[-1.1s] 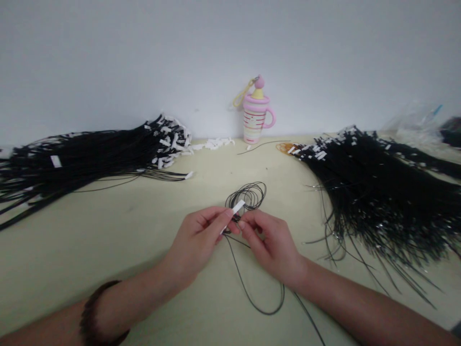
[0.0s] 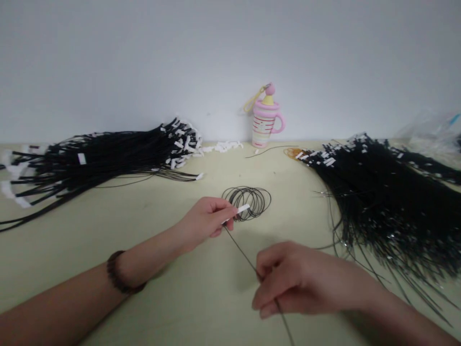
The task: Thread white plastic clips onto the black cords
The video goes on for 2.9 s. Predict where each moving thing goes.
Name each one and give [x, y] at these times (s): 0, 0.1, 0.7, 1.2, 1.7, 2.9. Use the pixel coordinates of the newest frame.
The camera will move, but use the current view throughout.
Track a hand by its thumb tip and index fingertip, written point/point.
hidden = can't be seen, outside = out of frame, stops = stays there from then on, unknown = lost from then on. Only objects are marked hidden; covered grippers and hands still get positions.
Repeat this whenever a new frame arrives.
left hand: [240, 208]/[237, 220] [240, 208]/[237, 219] [242, 208]/[237, 221] [242, 210]/[239, 225] [244, 210]/[244, 226] [246, 214]/[247, 231]
right hand: [271, 316]/[259, 323] [304, 254]/[287, 247] [261, 228]/[255, 207] [257, 234]/[252, 241] [255, 233]/[252, 236] [255, 232]/[253, 241]

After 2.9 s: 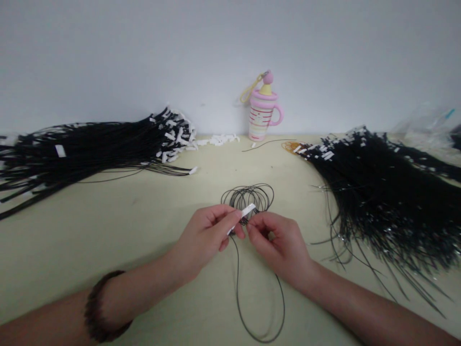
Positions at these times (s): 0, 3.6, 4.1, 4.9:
looped black cord bundle with white connectors: [246, 205] hidden hidden outside
black cord bundle with white connector: hidden hidden [393, 123] [214, 209]
right hand: [251, 229]/[249, 238] [309, 161]/[310, 156] [400, 107]/[402, 110] [200, 181]/[212, 192]

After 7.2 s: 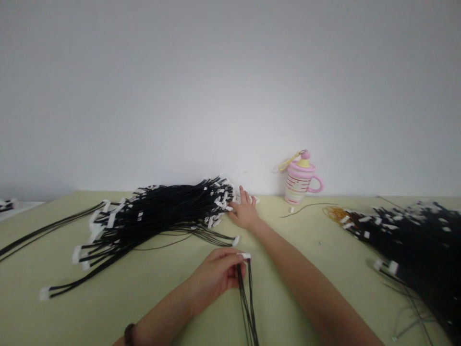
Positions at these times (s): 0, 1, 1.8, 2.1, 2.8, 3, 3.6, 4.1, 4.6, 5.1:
black cord bundle with white connector: [246, 287] [246, 288] [246, 284] [247, 287] [246, 290] [250, 303] [248, 301] [253, 332] outside outside
heap of white plastic clips: [241, 202] [253, 202] [257, 200] [268, 236] [276, 258] [275, 270] [275, 270] [277, 286] [298, 301] [305, 311]
left hand: [248, 257]/[250, 262] [249, 256]/[251, 261] [249, 254]/[250, 261] [248, 255]/[251, 262] [250, 258]/[251, 265] [252, 263]/[251, 275] [248, 266]/[252, 274] [253, 274]/[253, 280] [268, 303]/[263, 321] [275, 299]/[277, 307]
right hand: [228, 213]/[228, 204] [243, 211]/[243, 203] [245, 209]/[244, 201] [255, 218]/[252, 211] [264, 235]/[255, 230] [281, 231]/[275, 223] unknown

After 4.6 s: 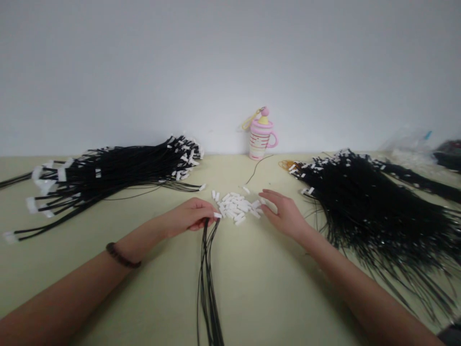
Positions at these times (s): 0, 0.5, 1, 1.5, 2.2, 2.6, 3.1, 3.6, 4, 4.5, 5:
black cord bundle with white connector: [207, 250] [219, 244] [237, 253] [242, 264] [243, 266] [240, 268] [240, 266] [235, 267] [238, 264] [235, 254] [233, 257]
single white plastic clip: hidden hidden hidden [260, 226] [253, 231] [250, 234] [249, 231] [248, 233] [248, 229] [240, 217] [244, 222]
left hand: [219, 216]/[216, 225] [223, 211]/[224, 216] [232, 217]/[234, 224] [243, 233]/[247, 241] [243, 236]/[247, 245] [241, 238]/[246, 245] [242, 234]/[245, 240] [242, 234]/[241, 242] [241, 232]/[242, 240] [235, 219]/[237, 229] [237, 222]/[238, 232]
right hand: [261, 206]/[256, 196] [261, 213]/[252, 201] [258, 213]/[257, 216] [258, 231]/[258, 220] [253, 235]/[246, 228] [252, 237]/[244, 232] [250, 236]/[243, 231] [248, 240]/[246, 231] [240, 249]/[238, 255] [329, 182]/[331, 179] [277, 209]/[275, 210]

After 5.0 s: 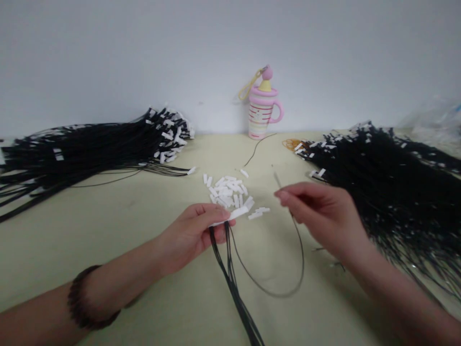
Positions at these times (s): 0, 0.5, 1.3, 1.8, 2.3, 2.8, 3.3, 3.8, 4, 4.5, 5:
black cord bundle with white connector: [225, 259] [225, 257] [225, 257] [226, 257] [225, 261] [226, 263] [212, 319] [228, 268] [228, 272] [228, 297] [222, 331]
single white plastic clip: [239, 212] [238, 211] [238, 210] [238, 211] [240, 216] [241, 217] [258, 277] [244, 219] [246, 221] [257, 249] [265, 300]
left hand: [231, 213]/[232, 226] [232, 213]/[233, 225] [232, 211]/[234, 224] [232, 214]/[233, 227] [235, 217]/[234, 230] [236, 218]/[236, 232] [238, 264]/[225, 282] [238, 220]/[229, 239] [238, 223]/[229, 243] [245, 251]/[238, 267] [241, 299]/[237, 313]
right hand: [283, 196]/[281, 197] [264, 233]/[269, 246] [265, 230]/[271, 245] [265, 231]/[272, 246] [260, 237]/[261, 244] [255, 237]/[250, 241] [253, 228]/[242, 227] [243, 252]/[253, 269] [241, 246]/[245, 265] [252, 224]/[249, 224] [241, 259]/[237, 238]

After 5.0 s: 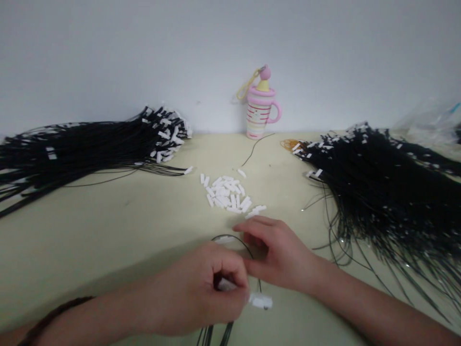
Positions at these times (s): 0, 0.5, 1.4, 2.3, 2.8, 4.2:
black cord bundle with white connector: [216, 333] [216, 319] [217, 281] [225, 263] [220, 252] [219, 250]
single white plastic clip: [261, 301] [256, 276] [246, 235] [241, 214] [231, 206] [229, 203]
left hand: [237, 300]/[232, 314] [239, 275]/[232, 292] [234, 235]/[230, 249] [235, 215]/[227, 232] [227, 206]/[227, 219] [224, 205]/[225, 216]
right hand: [237, 259]/[233, 238] [259, 214]/[252, 206] [258, 227]/[248, 222] [236, 245]/[239, 253] [366, 149]/[350, 147] [260, 234]/[268, 249]

